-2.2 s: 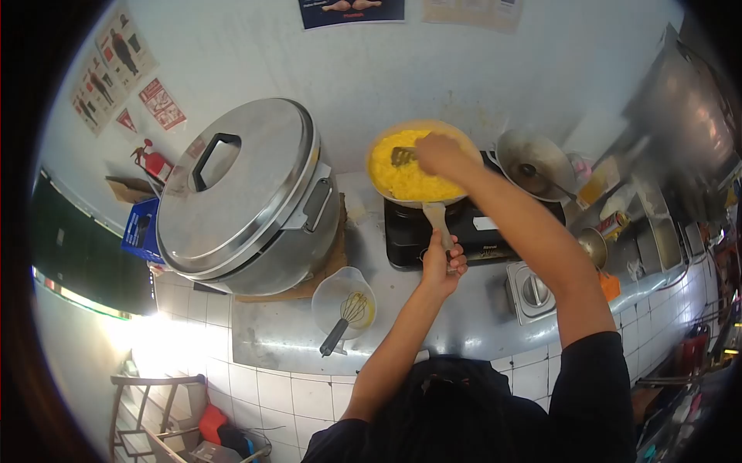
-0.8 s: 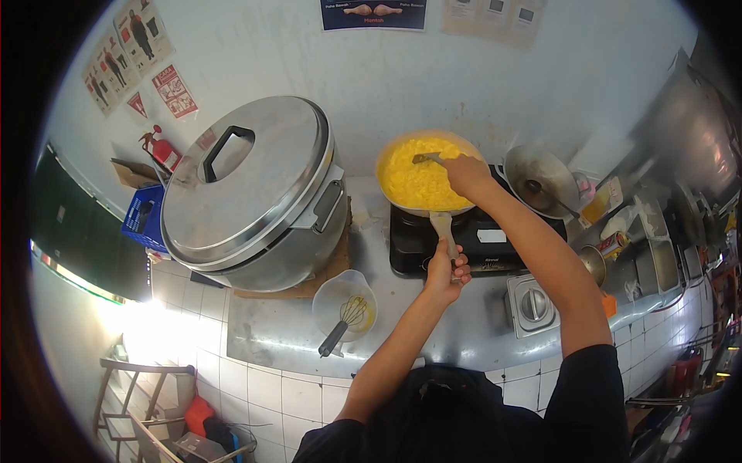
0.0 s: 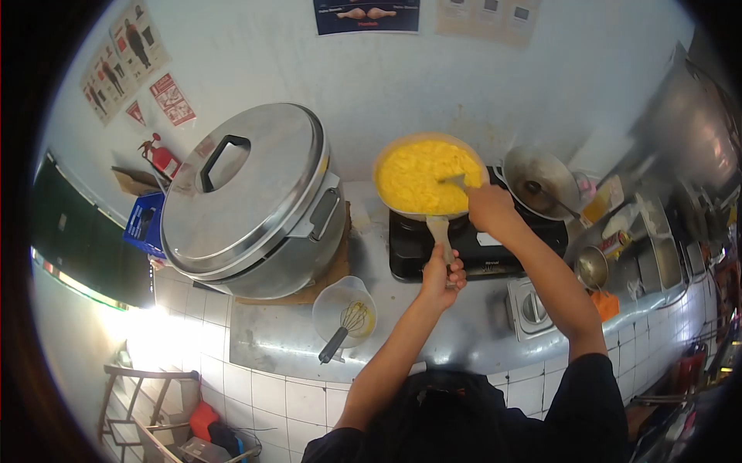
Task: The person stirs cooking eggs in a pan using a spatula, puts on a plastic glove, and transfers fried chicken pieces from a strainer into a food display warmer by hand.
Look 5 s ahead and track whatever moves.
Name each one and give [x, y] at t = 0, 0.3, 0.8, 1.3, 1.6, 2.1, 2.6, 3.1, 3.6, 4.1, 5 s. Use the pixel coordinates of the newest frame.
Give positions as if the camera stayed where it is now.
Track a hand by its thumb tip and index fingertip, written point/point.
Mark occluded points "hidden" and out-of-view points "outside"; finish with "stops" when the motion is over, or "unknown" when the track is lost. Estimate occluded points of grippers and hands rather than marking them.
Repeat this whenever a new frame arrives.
frying pan with scrambled eggs: [429, 177] [432, 177] [436, 178] [436, 176] [448, 176] [458, 186] [436, 179] [432, 179] [424, 181] stops
slotted spatula: [458, 183] [459, 182] [430, 171] [432, 183] [446, 187] [458, 184] [435, 189] [432, 178] [423, 185] [442, 156] [463, 161]
right hand: [471, 204]/[455, 183] [471, 210]/[465, 188] [444, 201]/[443, 183] [443, 204]/[443, 189] [446, 220]/[449, 217] [465, 213]/[456, 192] [462, 217]/[453, 197] [451, 205]/[442, 180] [439, 206]/[435, 190] [468, 165]/[463, 157] [491, 179]/[488, 168]

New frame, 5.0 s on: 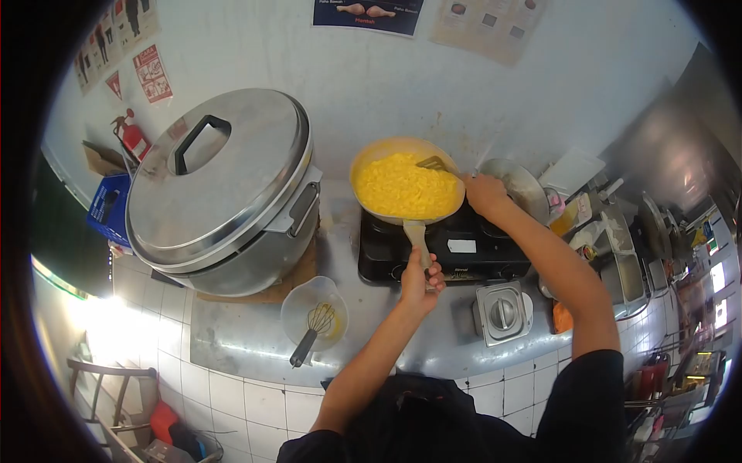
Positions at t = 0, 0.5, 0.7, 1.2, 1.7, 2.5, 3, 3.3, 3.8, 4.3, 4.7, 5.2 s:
slotted spatula: [444, 168] [436, 173] [458, 194] [423, 172] [458, 191] [462, 190] [445, 170] [465, 194] [439, 173] [441, 155] [430, 180] [434, 173]
right hand: [470, 188]/[467, 177] [475, 187]/[470, 178] [496, 200]/[486, 190] [452, 188]/[446, 177] [489, 208]/[484, 196] [491, 204]/[489, 196] [489, 181]/[481, 171] [497, 208]/[495, 201] [478, 189]/[469, 175] [449, 174]/[450, 176] [469, 200]/[465, 194] [453, 195]/[456, 196]

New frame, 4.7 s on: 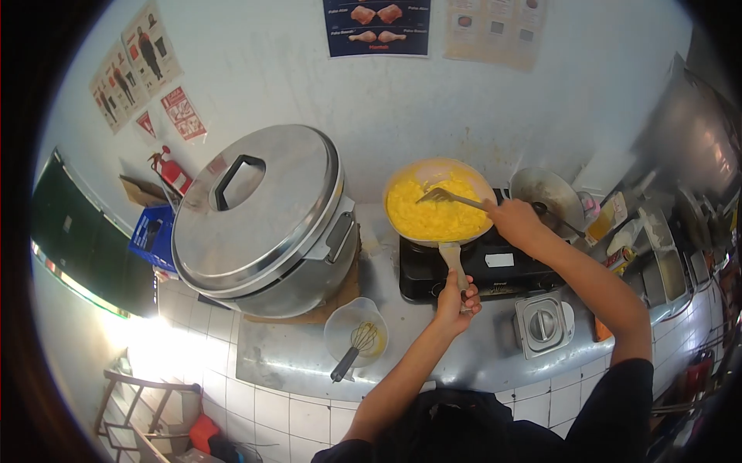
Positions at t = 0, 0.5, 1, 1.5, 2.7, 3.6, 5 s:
slotted spatula: [458, 199] [465, 191] [477, 206] [452, 187] [448, 194] [455, 214] [474, 208]
right hand: [497, 215]/[494, 210] [486, 210]/[489, 211] [521, 236]/[520, 225] [478, 201]/[478, 196] [480, 208]/[475, 202] [482, 239]/[472, 218] [507, 220]/[497, 212]

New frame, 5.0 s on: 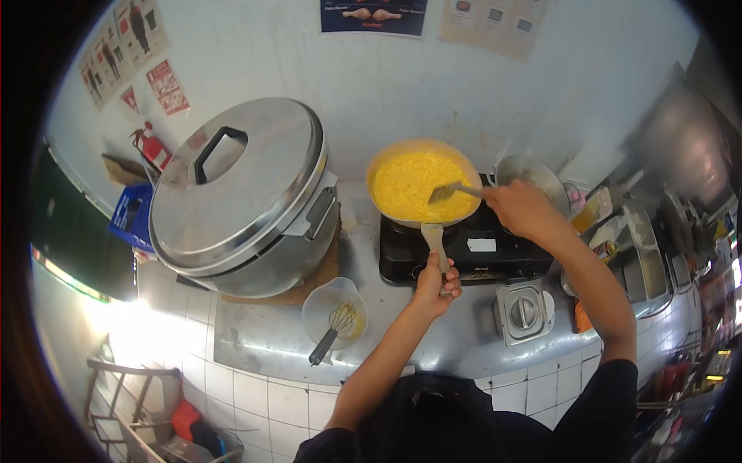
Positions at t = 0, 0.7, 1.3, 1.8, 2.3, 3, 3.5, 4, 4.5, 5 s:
slotted spatula: [460, 189] [433, 180] [444, 160] [453, 194] [464, 175] [456, 166] [455, 208] [460, 177] [431, 190] [410, 205]
left hand: [435, 252]/[450, 262] [434, 250]/[451, 262] [436, 251]/[450, 263] [434, 251]/[450, 263] [435, 251]/[451, 262] [430, 279]/[436, 291] [430, 280]/[417, 285] [429, 245]/[453, 257] [432, 249]/[451, 258] [436, 249]/[451, 260]
right hand: [494, 203]/[484, 194] [452, 208]/[448, 186] [472, 179]/[471, 174] [486, 216]/[469, 198] [501, 184]/[494, 178] [488, 184]/[488, 178] [490, 241]/[481, 217] [496, 202]/[489, 186] [457, 216]/[452, 201] [444, 234]/[440, 224]

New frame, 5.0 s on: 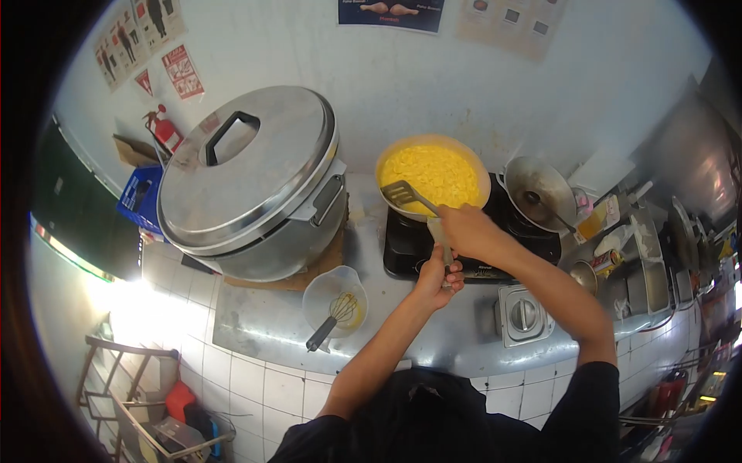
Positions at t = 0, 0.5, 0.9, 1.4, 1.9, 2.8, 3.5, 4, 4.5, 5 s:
frying pan with scrambled eggs: [432, 178] [440, 179] [457, 186] [455, 185] [442, 184] [451, 196] [515, 228] hidden hidden hidden
slotted spatula: [417, 198] [455, 151] [456, 175] [434, 171] [452, 181] [463, 218] [512, 240] hidden hidden hidden
left hand: [440, 243]/[455, 255] [439, 245]/[454, 255] [441, 245]/[456, 255] [442, 246]/[457, 259] [439, 246]/[455, 257] [437, 249]/[460, 247] [475, 282]/[483, 282] [665, 378]/[660, 380] [631, 357]/[624, 354] [656, 355]/[650, 356]
right hand: [449, 228]/[446, 218] [477, 151]/[484, 148] [475, 209]/[474, 203] [460, 196]/[452, 183] [466, 210]/[471, 199] [444, 268]/[454, 249] [599, 409]/[597, 404] [614, 406]/[611, 407] [658, 409]/[652, 405] [696, 364]/[696, 362]

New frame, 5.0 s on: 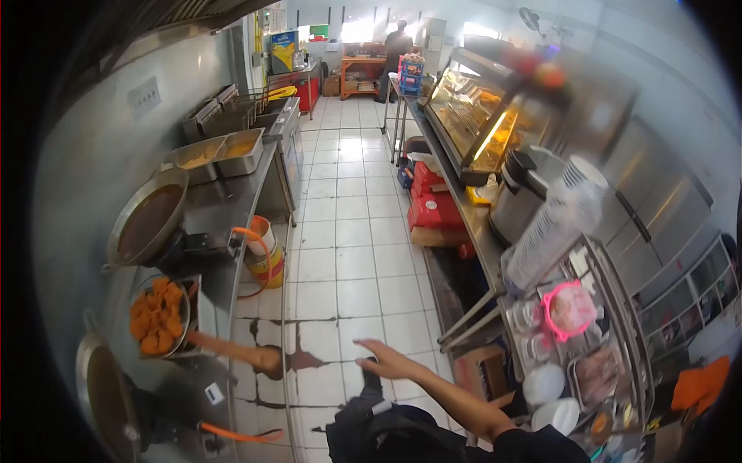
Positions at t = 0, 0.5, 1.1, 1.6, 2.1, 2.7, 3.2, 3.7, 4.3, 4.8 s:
left hand: [321, 423]/[323, 431] [312, 305]/[319, 314] [390, 146]/[391, 150] [440, 81]/[438, 81] [442, 85]/[441, 84] [415, 65]/[420, 68] [416, 91]/[418, 91] [393, 113]/[395, 113] [343, 140]/[344, 141] [316, 153]/[314, 155]
right hand: [361, 362]/[358, 342] [429, 185]/[432, 184] [491, 189]/[497, 189] [454, 205]/[454, 213] [419, 117]/[420, 120] [443, 95]/[448, 99] [416, 87]/[421, 90] [403, 112]/[409, 113] [348, 158]/[352, 170] [291, 174]/[298, 191]

